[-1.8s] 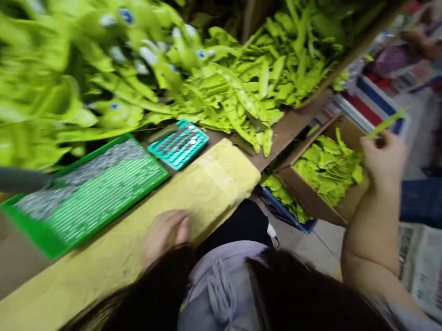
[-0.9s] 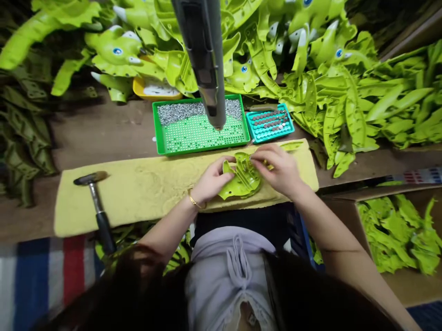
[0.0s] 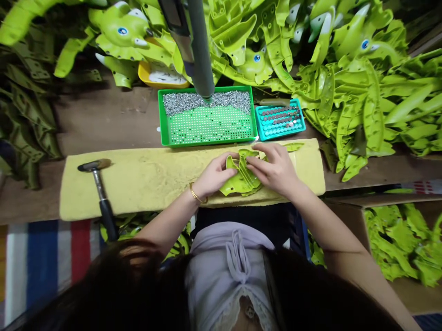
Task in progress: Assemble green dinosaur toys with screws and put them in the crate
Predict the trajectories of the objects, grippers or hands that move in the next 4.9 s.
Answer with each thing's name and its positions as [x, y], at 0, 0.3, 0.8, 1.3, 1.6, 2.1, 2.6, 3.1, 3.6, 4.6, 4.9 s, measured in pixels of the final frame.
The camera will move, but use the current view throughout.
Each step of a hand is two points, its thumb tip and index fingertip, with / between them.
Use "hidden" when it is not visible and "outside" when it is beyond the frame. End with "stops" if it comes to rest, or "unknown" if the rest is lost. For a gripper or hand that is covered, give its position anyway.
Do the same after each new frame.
green dinosaur half shell with ribbed interior: [242, 175] [248, 179] [259, 167] [239, 169] [226, 166] [253, 165] [248, 161] [257, 160] [254, 162] stops
long dark olive openwork blade: hidden hidden hidden hidden hidden hidden outside [105, 145] [196, 163] [187, 161] [191, 162]
left hand: [241, 172]/[242, 160] [241, 184]/[244, 162] [255, 165]/[251, 160] [282, 222]/[273, 212] [210, 231]/[217, 226] [192, 156]/[191, 152] [17, 45]/outside [233, 167]/[230, 153] [251, 169]/[249, 155] [245, 169]/[251, 160] [239, 170]/[243, 161]
right hand: [252, 165]/[248, 158] [265, 171]/[267, 150] [273, 176]/[265, 172] [264, 162]/[258, 160] [247, 180]/[240, 178] [253, 177]/[251, 174] [252, 175]/[250, 174] [260, 181]/[258, 179] [258, 169]/[253, 162] [255, 165]/[253, 157] [254, 165]/[252, 158]

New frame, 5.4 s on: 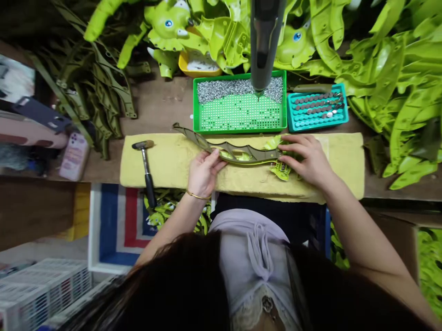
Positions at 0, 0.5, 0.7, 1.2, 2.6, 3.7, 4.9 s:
green dinosaur half shell with ribbed interior: [275, 156] [278, 157] [289, 155] [295, 153] [288, 152] [292, 154] [288, 150]
left hand: [222, 147]/[214, 154] [232, 159]/[222, 146] [268, 169]/[269, 166] [279, 164]/[278, 162] [274, 170]/[276, 164] [284, 168]/[275, 170] [277, 168]/[278, 166]
right hand: [280, 157]/[278, 148] [285, 156]/[281, 148] [294, 169]/[295, 157] [271, 175]/[277, 154] [280, 168]/[279, 169] [288, 177]/[285, 172] [309, 146]/[310, 148]

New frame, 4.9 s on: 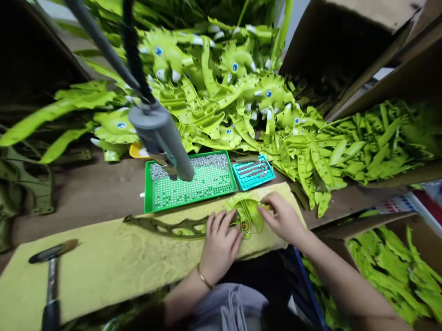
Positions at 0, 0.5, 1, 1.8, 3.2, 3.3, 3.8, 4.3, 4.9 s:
green dinosaur half shell with ribbed interior: [245, 213] [243, 213] [246, 214] [254, 244] hidden hidden hidden hidden hidden
green dinosaur half shell with blue eye: [271, 96] [272, 97] [354, 59] [250, 232] [241, 228] [244, 226] [262, 225] [247, 224] [245, 234]
long dark olive openwork blade: [181, 227] [177, 228] [181, 227] [174, 254] [184, 230] [180, 227] [195, 227] [146, 265] [147, 279]
left hand: [241, 232]/[241, 229] [234, 235]/[240, 229] [235, 233]/[242, 222] [206, 213]/[210, 199] [193, 239]/[191, 243] [195, 230]/[197, 233] [197, 242]/[179, 235] [214, 243]/[216, 226] [213, 242]/[214, 225]
right hand: [258, 208]/[260, 209] [297, 94]/[311, 94] [350, 111]/[343, 98] [255, 229]/[254, 194] [254, 227]/[247, 201] [254, 228]/[249, 200] [274, 198]/[273, 212] [276, 203]/[269, 186] [242, 229]/[235, 214]

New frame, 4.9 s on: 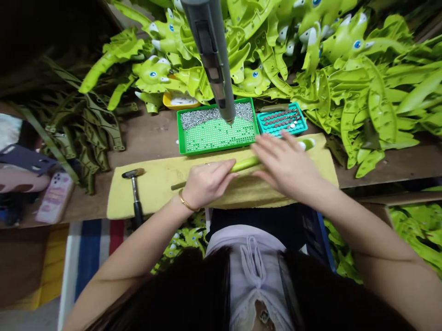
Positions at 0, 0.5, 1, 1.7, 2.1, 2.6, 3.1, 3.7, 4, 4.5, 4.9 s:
green dinosaur half shell with blue eye: [259, 158] [287, 149] [255, 162] [263, 156] [280, 160] [278, 160] [276, 156] [275, 153] [277, 152] [276, 153] [275, 155]
long dark olive openwork blade: [180, 185] [177, 181] [188, 167] [203, 153] [215, 158] [222, 159] [219, 158] [203, 158] [195, 158] [189, 161] [191, 162]
long dark olive openwork blade: hidden hidden hidden outside [430, 96] outside [400, 96] [367, 85] [370, 92] [381, 88] [381, 81]
short dark olive handle cover: hidden hidden hidden hidden hidden hidden hidden [328, 149] [319, 153] [313, 148] [306, 141]
left hand: [232, 175]/[233, 164] [225, 170]/[235, 152] [227, 181]/[236, 168] [269, 160]/[259, 135] [281, 174]/[283, 146] [282, 176]/[285, 146] [279, 169]/[284, 142] [285, 161]/[282, 145] [286, 160]/[284, 144] [285, 162]/[286, 144] [284, 164]/[285, 146]
right hand: [259, 166]/[253, 153] [232, 167]/[231, 161] outside/[432, 20] outside [307, 150]/[300, 146] [305, 166]/[294, 156] [292, 160]/[282, 155] [339, 158]/[334, 159] [313, 156]/[324, 149] [298, 157]/[314, 135] [297, 152]/[337, 126]

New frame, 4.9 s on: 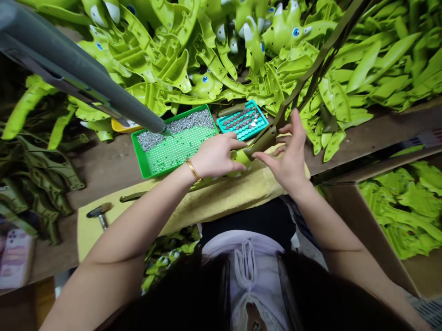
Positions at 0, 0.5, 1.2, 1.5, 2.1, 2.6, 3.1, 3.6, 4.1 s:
green dinosaur half shell with blue eye: [238, 160] [237, 167] [230, 167] [229, 159] [225, 171] [218, 168] [218, 167] [207, 179] [202, 190]
long dark olive openwork blade: [135, 196] [149, 192] [169, 186] [179, 183] [165, 193] [167, 184] [172, 183] [158, 182] [144, 192]
long dark olive openwork blade: [314, 69] [333, 70] [303, 76] [313, 76] [295, 107] [292, 105] [282, 127] [269, 142] [265, 153]
short dark olive handle cover: [262, 142] [263, 155] [262, 139] hidden hidden hidden hidden hidden hidden
small curved green cover piece: hidden hidden [359, 97] [299, 129] [289, 122] [282, 123] [277, 135] [264, 148] [262, 158]
small curved green cover piece: hidden hidden hidden hidden hidden hidden hidden outside [287, 135]
left hand: [248, 168]/[248, 148] [250, 179]/[245, 147] [274, 145]/[264, 139] [279, 138]/[272, 128] [273, 148]/[271, 125] [264, 151]/[263, 126] [269, 153]/[263, 147] [257, 163]/[252, 158] [253, 174]/[252, 171]
right hand: [256, 155]/[287, 120] [242, 157]/[244, 157] [348, 99]/[353, 91] [318, 115]/[295, 115] [299, 120]/[287, 107] [266, 141]/[267, 136] [437, 52]/outside [430, 49]/[436, 40] [285, 147]/[289, 127]

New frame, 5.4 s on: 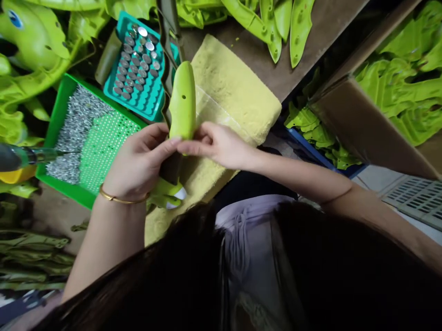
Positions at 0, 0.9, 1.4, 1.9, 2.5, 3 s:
green dinosaur half shell with blue eye: [164, 191] [156, 207] [126, 229] [108, 227] [124, 217] [116, 222]
long dark olive openwork blade: hidden hidden [66, 259] [36, 265] [55, 254] [45, 257]
long dark olive openwork blade: [169, 78] [175, 62] [194, 131] [146, 116] [143, 131] [151, 142]
short dark olive handle cover: [171, 167] [166, 185] [148, 197] [138, 204] hidden hidden
small curved green cover piece: [182, 103] [186, 148] [195, 160] [163, 163] [162, 168] [165, 158]
grey electric screwdriver: [17, 157] [17, 157] [17, 157] outside outside hidden
left hand: [189, 141]/[185, 135] [196, 131]/[187, 129] [202, 170]/[179, 150] [170, 179]/[157, 161] [167, 179]/[162, 165] [169, 176]/[163, 163]
right hand: [170, 145]/[194, 145] [164, 102]/[204, 120] [115, 83]/[169, 101] outside outside unknown

